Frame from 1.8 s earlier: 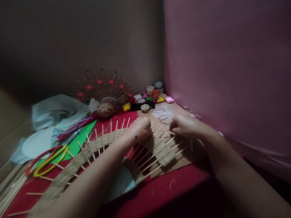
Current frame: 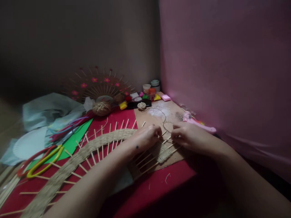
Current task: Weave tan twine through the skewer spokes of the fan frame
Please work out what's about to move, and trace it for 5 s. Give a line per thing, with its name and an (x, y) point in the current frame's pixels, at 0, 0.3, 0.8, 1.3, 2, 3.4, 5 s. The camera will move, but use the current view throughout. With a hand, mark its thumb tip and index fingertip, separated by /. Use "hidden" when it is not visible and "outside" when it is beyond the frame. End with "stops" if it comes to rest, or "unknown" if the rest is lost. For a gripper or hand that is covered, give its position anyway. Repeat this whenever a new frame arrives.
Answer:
woven skewer fan frame: (101, 157) (101, 157) (103, 158) (103, 161) (103, 161) (99, 164) (94, 155)
tan twine strand: (166, 126) (165, 128) (166, 128) (169, 128) (175, 130) (165, 138) (158, 126)
left hand: (159, 139)/(161, 138) (159, 145)/(161, 145) (155, 165)/(160, 153) (149, 166)/(155, 156) (149, 163)/(155, 152) (161, 163)/(170, 145) (155, 150)/(161, 132)
right hand: (175, 138)/(177, 143) (175, 139)/(176, 144) (175, 138)/(175, 143) (179, 137)/(175, 140) (186, 141)/(185, 146) (186, 159)/(185, 165) (164, 137)/(173, 151)

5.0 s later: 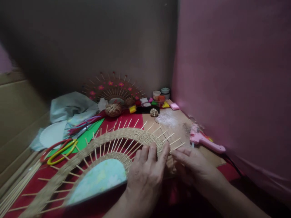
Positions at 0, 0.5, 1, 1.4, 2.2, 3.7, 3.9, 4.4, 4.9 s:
woven skewer fan frame: (105, 155) (107, 155) (108, 122) (108, 107) (107, 110) (109, 109) stops
tan twine strand: (165, 137) (169, 159) (166, 144) (152, 131) stops
left hand: (160, 160)/(168, 144) (148, 190)/(152, 181) (109, 148)/(109, 139) (110, 121)/(109, 116) (110, 125)/(109, 121) (112, 124)/(111, 118) stops
right hand: (171, 150)/(178, 164) (172, 145)/(184, 156) (170, 121)/(180, 127) (152, 115)/(157, 119) (150, 119)/(157, 123) (152, 117)/(157, 121) stops

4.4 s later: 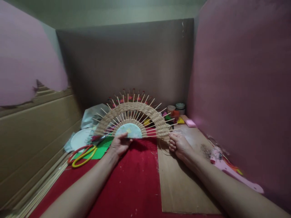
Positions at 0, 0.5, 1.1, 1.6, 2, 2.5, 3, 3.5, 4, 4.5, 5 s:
woven skewer fan frame: (130, 121) (129, 121) (130, 121) (125, 131) (126, 130) (125, 131) (125, 132) (125, 133) stops
tan twine strand: (165, 150) (166, 149) (167, 146) (165, 154) (167, 154) (170, 154) (172, 155) (174, 142) (171, 141) (169, 143) (168, 144)
left hand: (129, 134)/(128, 130) (128, 134)/(127, 130) (126, 134)/(125, 127) (155, 140)/(160, 142) (160, 137)/(160, 139) (162, 140)/(161, 141) (162, 144)/(162, 143) (162, 145)/(160, 145) (162, 146)/(160, 146) (161, 148)/(160, 146) (162, 150)/(162, 147)
right hand: (167, 132)/(172, 137) (168, 132)/(172, 137) (167, 131)/(167, 135) (162, 139)/(165, 148) (161, 140)/(161, 148) (160, 143)/(160, 145) (168, 143)/(173, 144) (180, 142)/(183, 143) (172, 139)/(180, 139) (168, 144)/(170, 143) (166, 143)/(167, 142)

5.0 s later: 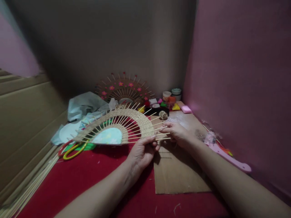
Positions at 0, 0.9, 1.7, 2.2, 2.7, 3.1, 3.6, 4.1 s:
woven skewer fan frame: (114, 125) (114, 127) (114, 128) (114, 128) (114, 128) (113, 128) (114, 128) (119, 128)
left hand: (155, 138)/(155, 135) (156, 141)/(157, 138) (157, 142)/(156, 139) (157, 142)/(156, 137) (157, 142)/(158, 137) (157, 142)/(157, 138) (157, 142)/(156, 139) (107, 155)/(111, 151)
right hand: (159, 130)/(161, 130) (158, 134)/(160, 133) (166, 121)/(166, 124) (169, 118)/(166, 121) (172, 115)/(167, 118) (171, 124)/(168, 120) (168, 124)/(167, 121) (167, 126)/(166, 124)

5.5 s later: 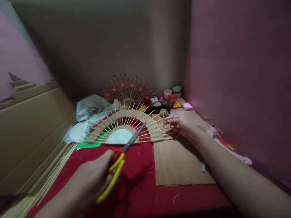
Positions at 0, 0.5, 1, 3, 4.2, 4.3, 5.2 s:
red and yellow scissors: hidden (143, 138) (147, 136) (72, 148) (74, 149) stops

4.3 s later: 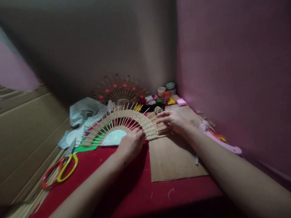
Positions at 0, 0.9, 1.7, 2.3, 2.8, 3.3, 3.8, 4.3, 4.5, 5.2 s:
woven skewer fan frame: (117, 127) (115, 128) (115, 133) (114, 138) (110, 141) (107, 145) (99, 143) (104, 144) (108, 143) (115, 143)
tan twine strand: (157, 127) (159, 126) (160, 131) (161, 137) (161, 141) (163, 146) (161, 143) (155, 134) (155, 132) (154, 129)
left hand: (145, 136)/(145, 139) (141, 133)/(142, 133) (142, 140)/(143, 134) (142, 148)/(145, 142) (140, 153)/(144, 148) (137, 158)/(142, 154) (128, 156)/(132, 150) (135, 158)/(139, 152) (139, 158)/(144, 152) (158, 172)/(169, 163)
right hand: (159, 122)/(157, 117) (162, 117)/(158, 115) (157, 121)/(161, 122) (157, 126)/(165, 124) (154, 125)/(163, 125) (156, 129)/(165, 127) (159, 124)/(158, 118) (147, 129)/(147, 126) stops

